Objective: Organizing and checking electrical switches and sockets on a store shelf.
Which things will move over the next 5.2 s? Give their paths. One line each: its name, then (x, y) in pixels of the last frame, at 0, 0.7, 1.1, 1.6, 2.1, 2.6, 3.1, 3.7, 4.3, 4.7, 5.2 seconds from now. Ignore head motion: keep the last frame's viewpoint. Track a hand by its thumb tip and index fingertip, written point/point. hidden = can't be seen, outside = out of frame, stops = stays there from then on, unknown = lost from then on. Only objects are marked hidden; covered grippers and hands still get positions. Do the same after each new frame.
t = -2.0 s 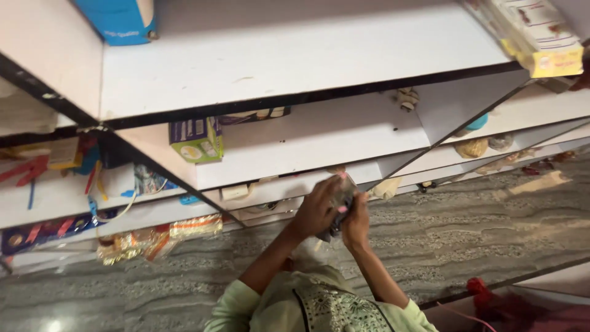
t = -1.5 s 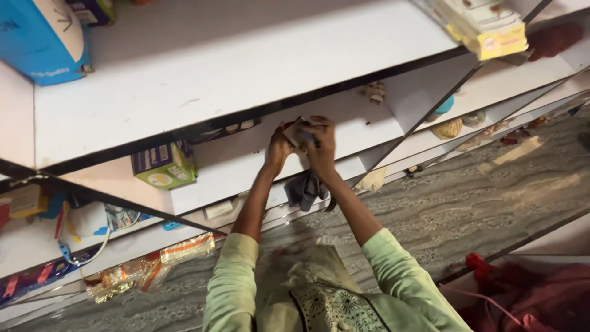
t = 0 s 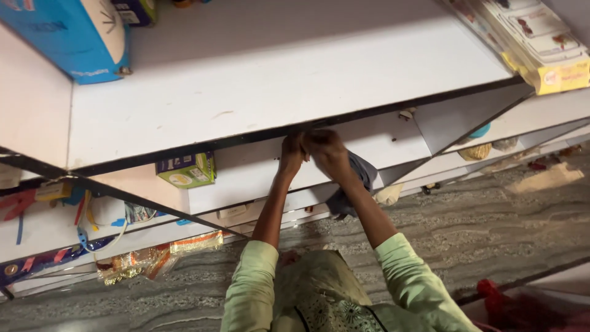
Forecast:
dark grey cloth: (351, 184) (341, 189) (336, 192) (333, 193) (335, 194) (335, 192) (336, 192) (338, 192) (335, 194) stops
left hand: (300, 133)/(309, 143) (290, 128)/(303, 140) (287, 130)/(302, 139) (291, 132)/(299, 137) (288, 131)/(299, 137) (289, 137)/(283, 129) (289, 136)/(282, 127) (290, 134)/(293, 136) (286, 130)/(295, 129) (290, 130)/(301, 133) (286, 126)/(305, 126)
right hand: (323, 143)/(316, 135) (309, 136)/(309, 126) (311, 140)/(306, 132) (317, 132)/(316, 129) (307, 139)/(305, 140) (315, 139)/(313, 132) (315, 141)/(313, 133) (300, 157)/(296, 149) (303, 148)/(297, 141) (309, 144)/(305, 136) (310, 142)/(304, 134)

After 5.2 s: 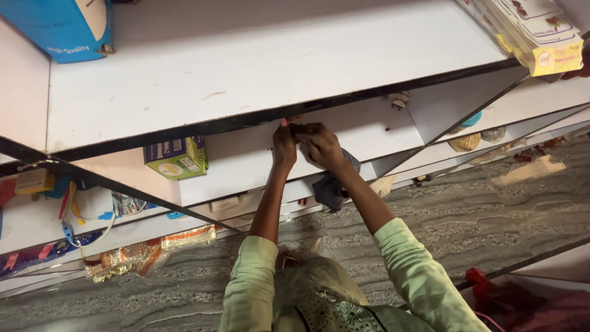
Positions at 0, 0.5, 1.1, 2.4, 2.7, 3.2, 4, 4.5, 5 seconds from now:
left hand: (283, 120)/(302, 119) (281, 119)/(299, 117) (296, 121)/(300, 120) (293, 119)/(293, 127) (292, 118)/(290, 132) (287, 117)/(291, 119) (278, 118)/(301, 118) (277, 118)/(303, 117) (273, 119)/(296, 112)
right hand: (308, 135)/(302, 127) (305, 136)/(299, 127) (310, 126)/(312, 118) (302, 142)/(302, 138) (302, 145)/(302, 140) (299, 146)/(298, 141) (298, 141)/(297, 137) (295, 145)/(295, 137) (299, 141)/(298, 131)

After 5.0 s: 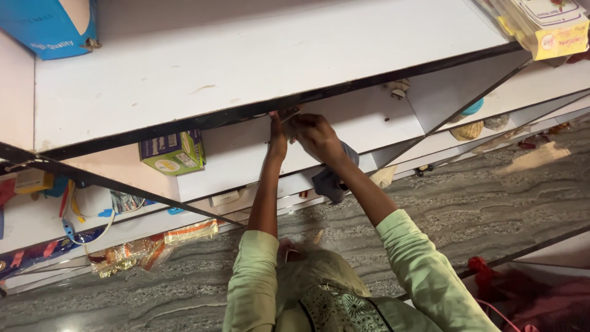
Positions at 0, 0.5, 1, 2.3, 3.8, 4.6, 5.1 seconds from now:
small metal plate fitting with white round part: (289, 121) (294, 121) (295, 118) (287, 122) (293, 132) (292, 129) (293, 128)
left hand: (270, 111)/(294, 104) (281, 111)/(306, 112) (279, 109)/(301, 112) (275, 110)/(280, 102) (279, 117)/(284, 113) (282, 123)/(289, 120) (282, 120)/(292, 112)
right hand: (297, 133)/(296, 122) (301, 135)/(298, 127) (300, 137)/(296, 129) (303, 135)/(297, 131) (299, 145)/(296, 143) (302, 136)/(300, 129) (297, 145)/(293, 136)

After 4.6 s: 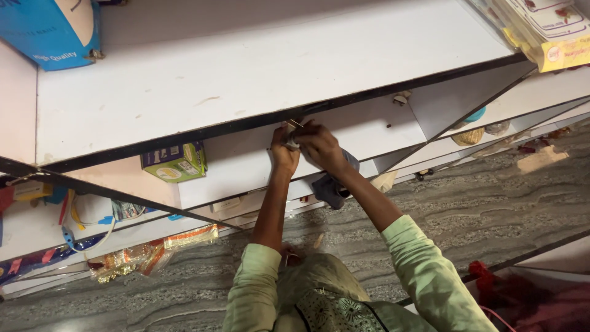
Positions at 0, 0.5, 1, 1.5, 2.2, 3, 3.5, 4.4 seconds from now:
left hand: (282, 126)/(290, 124) (282, 124)/(293, 116) (285, 122)/(299, 113) (280, 117)/(300, 111) (264, 121)/(288, 117) (306, 136)/(289, 106) (299, 133)/(295, 108) (304, 138)/(297, 111)
right hand: (302, 140)/(300, 133) (297, 149)/(293, 140) (296, 147)/(294, 141) (307, 130)/(303, 124) (302, 137)/(297, 127) (316, 124)/(314, 117) (307, 135)/(302, 126) (299, 141)/(297, 127)

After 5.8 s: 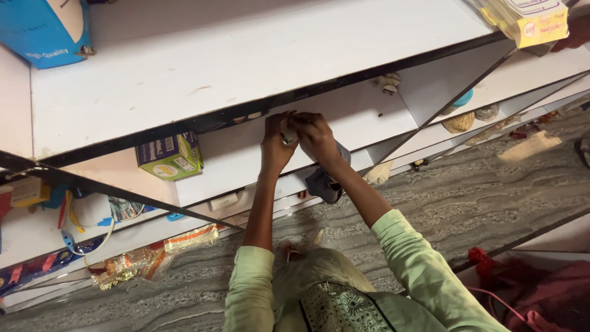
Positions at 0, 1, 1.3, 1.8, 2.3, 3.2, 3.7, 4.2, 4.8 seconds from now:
left hand: (297, 134)/(287, 110) (294, 134)/(281, 110) (294, 135)/(284, 112) (292, 135)/(279, 109) (279, 134)/(284, 118) (283, 132)/(286, 120) (285, 132)/(290, 124) (296, 133)/(280, 112) (297, 136)/(275, 110)
right hand: (295, 133)/(289, 126) (292, 136)/(288, 131) (292, 136)/(288, 127) (294, 133)/(292, 125) (298, 130)/(295, 121) (298, 134)/(292, 128) (302, 132)/(295, 124) (302, 127)/(297, 116) (299, 131)/(295, 123)

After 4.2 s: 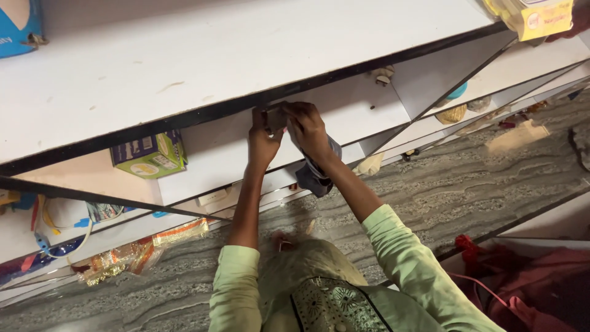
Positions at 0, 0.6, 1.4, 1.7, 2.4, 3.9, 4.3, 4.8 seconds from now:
small metal plate fitting with white round part: (276, 118) (275, 121) (268, 121) (263, 124) (262, 130) (293, 209) (430, 21) hidden
dark grey cloth: (316, 173) (314, 175) (312, 176) (314, 176) (310, 173) (296, 243) (247, 244) (278, 241)
left hand: (285, 126)/(267, 104) (285, 129)/(262, 101) (259, 119)/(262, 107) (251, 119)/(261, 111) (247, 117)/(276, 112) (279, 243)/(284, 262) (271, 236)/(275, 251) (266, 232)/(270, 247)
right hand: (290, 119)/(284, 108) (287, 123)/(282, 115) (276, 133)/(277, 126) (277, 138)/(277, 134) (287, 177)/(284, 175) (313, 211)/(312, 203) (448, 26)/(453, 26) unknown

